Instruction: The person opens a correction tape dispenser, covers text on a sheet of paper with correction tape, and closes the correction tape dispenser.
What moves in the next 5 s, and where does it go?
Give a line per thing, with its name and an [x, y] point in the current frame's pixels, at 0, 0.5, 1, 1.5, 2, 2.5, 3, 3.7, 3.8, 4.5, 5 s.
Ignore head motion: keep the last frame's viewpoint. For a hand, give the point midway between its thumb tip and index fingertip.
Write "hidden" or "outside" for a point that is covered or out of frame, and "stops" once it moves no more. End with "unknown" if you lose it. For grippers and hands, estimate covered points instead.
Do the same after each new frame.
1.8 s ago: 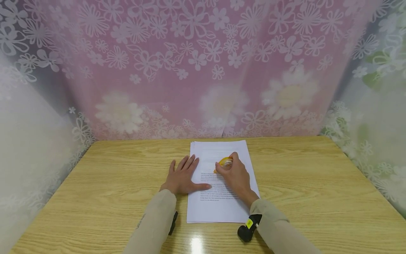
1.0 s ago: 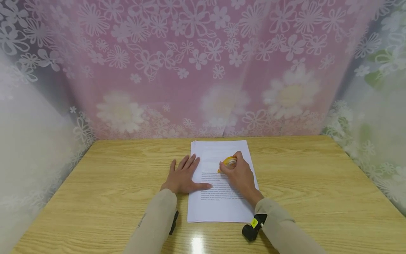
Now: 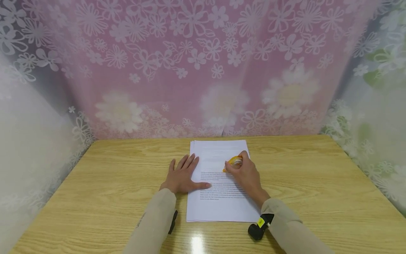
yellow correction tape dispenser: [234, 162] [239, 163] [241, 162] [244, 163] [247, 163] [250, 162] [255, 162] [257, 162] [261, 162] [259, 163] [257, 163]
right hand: [235, 162] [239, 162] [241, 162] [244, 162] [246, 162] [250, 161] [254, 162] [256, 161] [259, 160] [256, 161] [256, 162]

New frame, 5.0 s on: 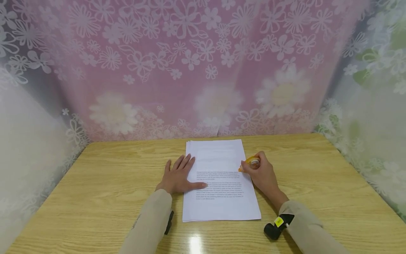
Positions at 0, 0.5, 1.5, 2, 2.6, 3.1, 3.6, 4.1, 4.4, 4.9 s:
yellow correction tape dispenser: [252, 162] [256, 161] [210, 162] [208, 163] [207, 164] [207, 163] [210, 163] [212, 163] [214, 163] [216, 163]
right hand: [251, 161] [255, 159] [209, 159] [207, 161] [207, 162] [208, 162] [211, 162] [212, 163] [213, 163] [216, 163]

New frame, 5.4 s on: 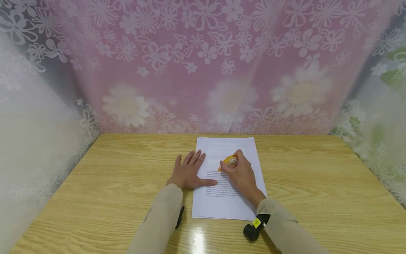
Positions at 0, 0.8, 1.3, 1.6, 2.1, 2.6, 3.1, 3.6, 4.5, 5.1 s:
yellow correction tape dispenser: [230, 162] [232, 162] [234, 162] [237, 162] [240, 163] [242, 163] [245, 163] [249, 163] [252, 162] [256, 163]
right hand: [230, 161] [232, 161] [234, 162] [237, 162] [239, 162] [242, 162] [245, 162] [248, 162] [251, 163] [255, 162]

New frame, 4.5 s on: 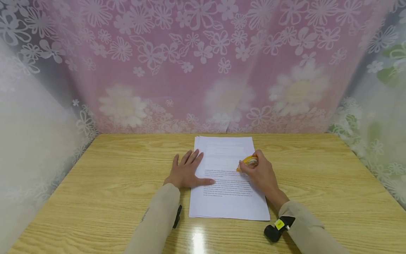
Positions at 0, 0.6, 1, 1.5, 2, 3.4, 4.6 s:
yellow correction tape dispenser: [249, 162] [253, 162] [257, 162] [260, 163] [265, 163] [269, 161] [217, 161]
right hand: [249, 162] [253, 161] [256, 161] [261, 161] [263, 161] [268, 158] [217, 158]

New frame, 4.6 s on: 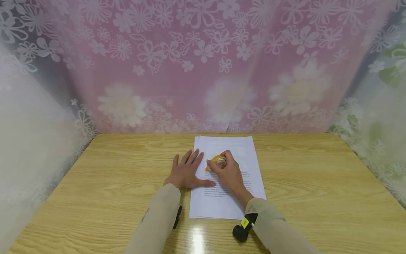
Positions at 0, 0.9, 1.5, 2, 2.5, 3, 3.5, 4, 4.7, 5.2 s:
yellow correction tape dispenser: [218, 162] [217, 162] [220, 163] [223, 163] [226, 163] [228, 163] [231, 163] [235, 163] [241, 164] [242, 163]
right hand: [217, 159] [217, 161] [220, 161] [223, 161] [226, 162] [228, 162] [231, 162] [235, 163] [240, 163] [242, 163]

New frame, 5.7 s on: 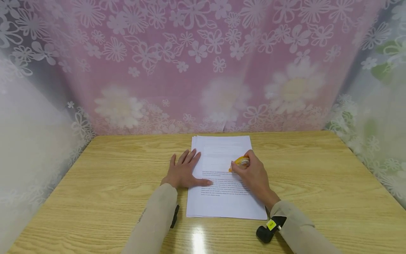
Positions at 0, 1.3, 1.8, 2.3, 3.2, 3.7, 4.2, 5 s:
yellow correction tape dispenser: [241, 163] [249, 163] [254, 163] [257, 163] [265, 161] [267, 160] [263, 158] [242, 149]
right hand: [241, 162] [248, 163] [253, 163] [256, 163] [264, 159] [268, 155] [268, 153] [247, 143]

